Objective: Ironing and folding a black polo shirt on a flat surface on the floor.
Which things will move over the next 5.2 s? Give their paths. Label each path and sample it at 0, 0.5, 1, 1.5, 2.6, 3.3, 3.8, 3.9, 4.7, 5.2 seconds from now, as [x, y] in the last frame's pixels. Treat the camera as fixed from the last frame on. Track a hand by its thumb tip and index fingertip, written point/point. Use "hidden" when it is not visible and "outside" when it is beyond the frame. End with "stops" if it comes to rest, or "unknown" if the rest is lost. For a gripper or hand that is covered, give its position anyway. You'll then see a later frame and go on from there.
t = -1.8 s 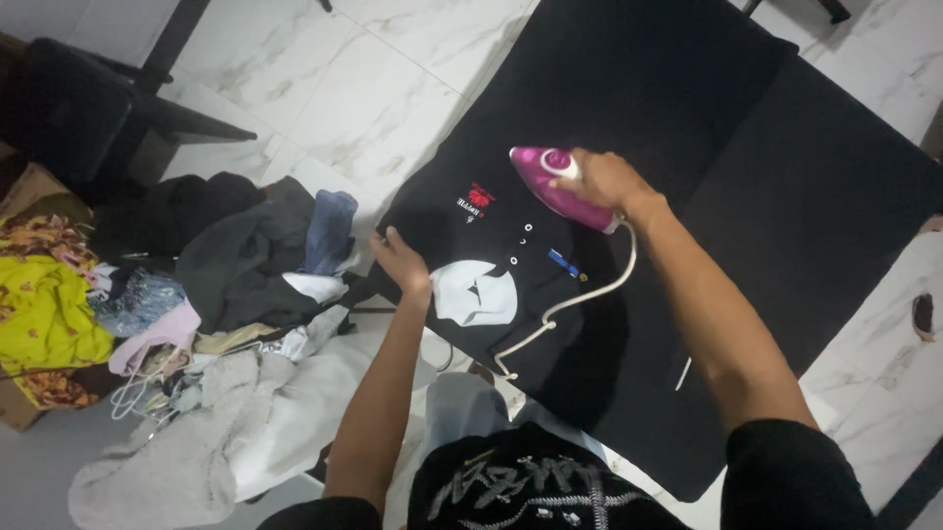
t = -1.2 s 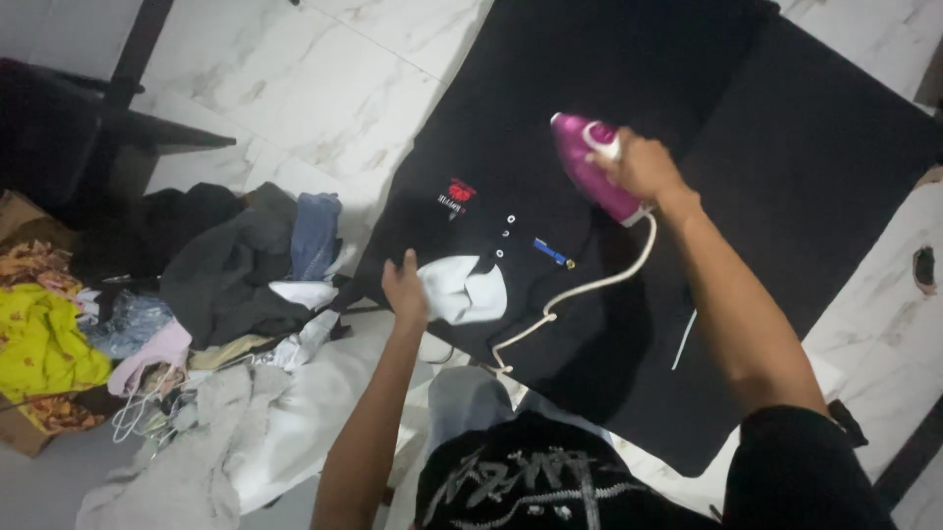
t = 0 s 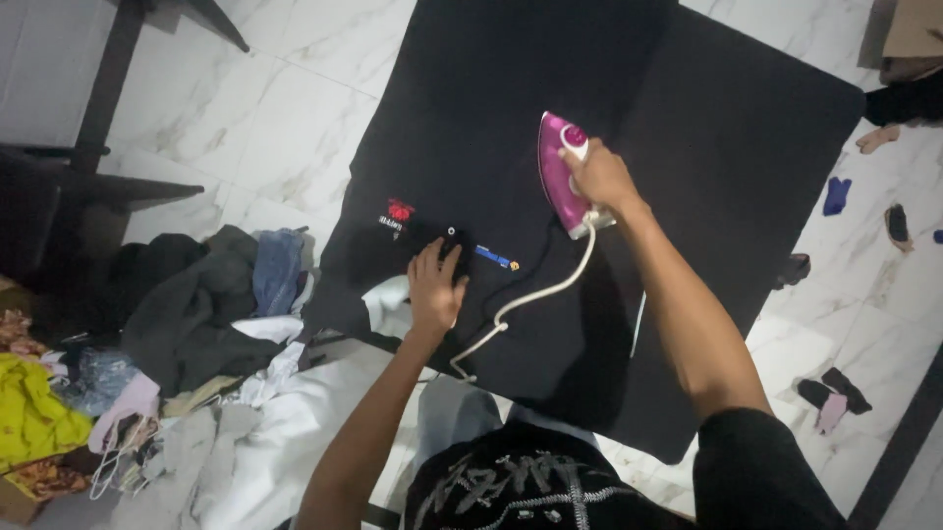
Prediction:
pink and white iron: [569, 175] [558, 194] [498, 254] [489, 267] [470, 314] [511, 298] [577, 335] [579, 334] [602, 342] [601, 349]
black polo shirt with white collar: [479, 159] [479, 159] [470, 169] [473, 173] [470, 184] [469, 186] [472, 197] [472, 197] [479, 184] [476, 186]
left hand: [466, 281]/[456, 248] [451, 305]/[437, 276] [443, 297]/[413, 294] [440, 318]/[428, 321] [429, 317]/[425, 315] [421, 324]/[413, 314] [473, 319]/[471, 297] [499, 319]/[502, 289] [489, 316]/[489, 325] [489, 323]/[483, 306]
right hand: [563, 155]/[580, 154] [549, 163]/[558, 181] [486, 233]/[495, 249] [483, 243]/[496, 252] [460, 296]/[480, 293] [507, 280]/[530, 283] [584, 321]/[599, 329] [588, 320]/[601, 327] [611, 332]/[607, 345] [605, 335]/[606, 345]

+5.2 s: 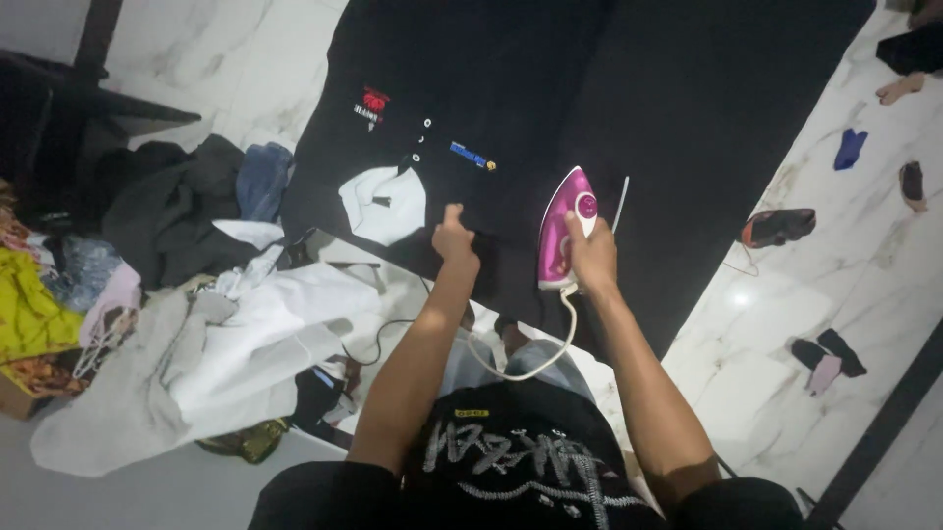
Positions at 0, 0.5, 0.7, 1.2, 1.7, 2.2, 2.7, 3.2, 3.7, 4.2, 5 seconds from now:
pink and white iron: [566, 228] [566, 226] [564, 227] [563, 230] [489, 213] [483, 147] [457, 177] [454, 194] [502, 177] [554, 219] [551, 217]
left hand: [464, 222]/[461, 206] [454, 187]/[459, 177] [470, 214]/[455, 183] [453, 234]/[429, 205] [415, 216]/[417, 217] [408, 218]/[409, 217] [411, 218]/[410, 225] [411, 219]/[410, 231] [407, 221]/[403, 233] [481, 203]/[485, 162] [480, 203]/[476, 162]
right hand: [569, 210]/[573, 227] [568, 209]/[572, 223] [567, 210]/[573, 226] [568, 211]/[572, 229] [490, 200]/[498, 214] [484, 113]/[493, 126] [453, 155]/[472, 164] [454, 177]/[471, 189] [518, 158]/[512, 171] [566, 206]/[560, 218] [559, 204]/[557, 217]

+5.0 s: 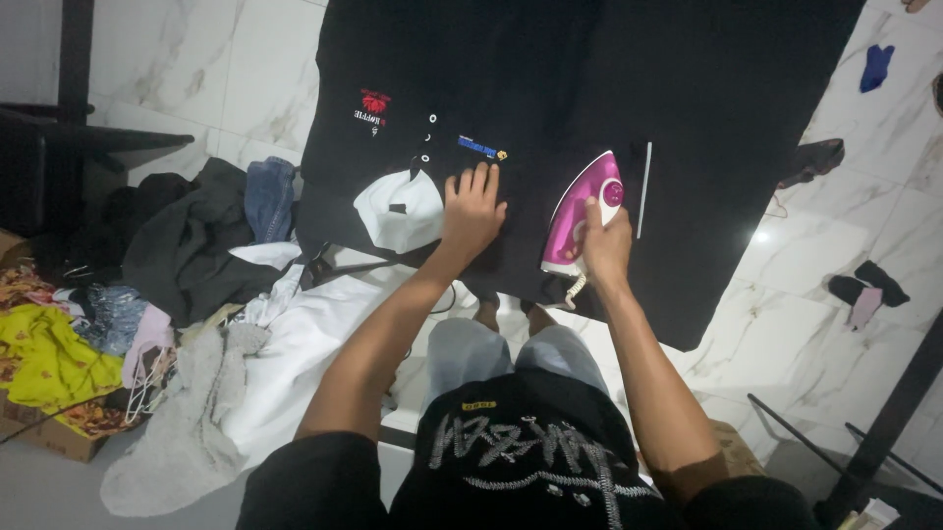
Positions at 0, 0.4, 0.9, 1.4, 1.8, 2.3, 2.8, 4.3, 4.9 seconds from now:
pink and white iron: [582, 213] [611, 219] [655, 221] [642, 221] [638, 217] [639, 223] [644, 224] [707, 214] [761, 225]
black polo shirt with white collar: [449, 65] [449, 65] [454, 63] [448, 61] [449, 56] [452, 60] [457, 65] [463, 46] [467, 47]
left hand: [503, 206]/[494, 166] [518, 227]/[519, 204] [521, 239]/[512, 228] [522, 233]/[507, 239] [522, 228]/[518, 212] [524, 226]/[517, 230] [505, 233]/[514, 241] [512, 241]/[513, 246] [511, 233]/[510, 239]
right hand: [590, 199]/[587, 213] [622, 203]/[611, 212] [670, 203]/[658, 214] [655, 206]/[644, 217] [650, 206]/[641, 220] [649, 211]/[642, 225] [653, 210]/[646, 225] [698, 196]/[689, 203] [745, 203]/[737, 208]

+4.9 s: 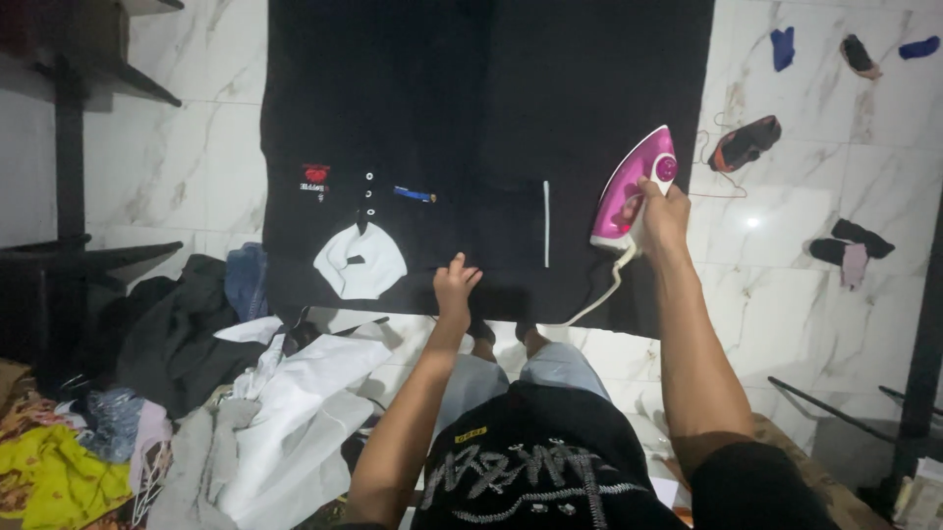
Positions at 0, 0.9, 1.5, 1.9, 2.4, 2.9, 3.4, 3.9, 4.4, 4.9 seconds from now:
pink and white iron: [634, 190] [669, 191] stops
black polo shirt with white collar: [380, 106] [381, 106] [375, 103] [356, 114] [388, 123] [360, 120] outside [465, 179] [459, 182] [457, 180]
left hand: [459, 257]/[460, 263] [457, 253]/[459, 266] [445, 241]/[451, 252] [419, 228]/[435, 251] [389, 271]/[398, 281] [166, 174]/[185, 156] [27, 2]/outside [271, 227]/[265, 240] [283, 240]/[274, 250] [252, 258]/[235, 260]
right hand: [642, 179]/[638, 186] [640, 214]/[661, 198] [627, 254]/[657, 246] [536, 186]/[515, 197] [461, 109]/[469, 108] [490, 33]/[488, 40] outside [478, 271]/[457, 288] [552, 265]/[587, 251] [579, 272]/[601, 265]

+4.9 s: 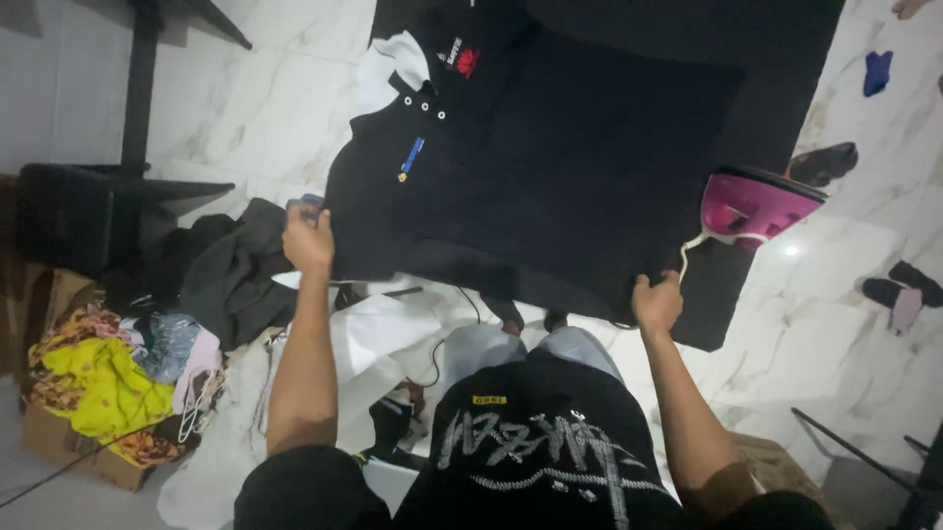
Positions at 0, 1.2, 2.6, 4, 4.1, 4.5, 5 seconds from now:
black polo shirt with white collar: [533, 165] [533, 161] [504, 144] [521, 150] [520, 153] stops
left hand: [327, 213]/[310, 212] [455, 28]/[444, 5] outside outside outside [416, 75]/[421, 32] [363, 29]/outside
right hand: [642, 275]/[664, 272] [571, 136]/[581, 109] [517, 4]/[529, 18] [677, 49]/[688, 49] [639, 57]/[662, 39] [584, 114]/[602, 86] [506, 110]/[518, 76]

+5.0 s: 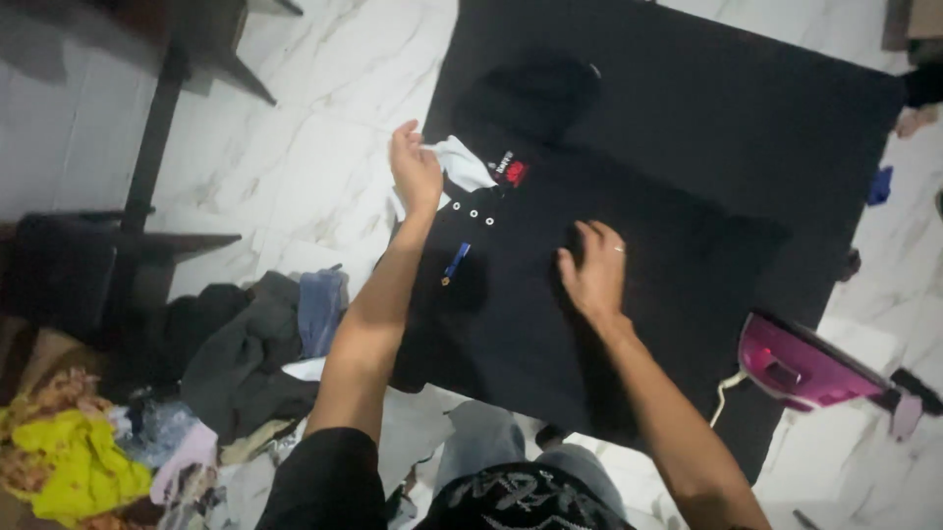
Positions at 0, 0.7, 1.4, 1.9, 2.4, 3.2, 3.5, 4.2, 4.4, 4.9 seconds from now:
black polo shirt with white collar: [560, 277] [567, 255] [563, 274] [563, 283] [571, 275] [562, 276] [571, 287] stops
left hand: [424, 150]/[414, 122] [395, 174]/[396, 177] [377, 187]/[379, 192] [384, 233]/[381, 236] [400, 236]/[399, 232] [391, 232]/[372, 227] [377, 234]/[366, 208] [556, 153]/[554, 115] [575, 124]/[563, 69] [510, 65]/[491, 45]
right hand: [567, 254]/[583, 223] [430, 176]/[441, 155] [440, 149]/[461, 160] [461, 138]/[459, 141] [494, 144]/[497, 151] [451, 171]/[460, 162] [457, 211]/[463, 178] [679, 235]/[708, 216] [737, 233]/[763, 206] [761, 237]/[774, 234]

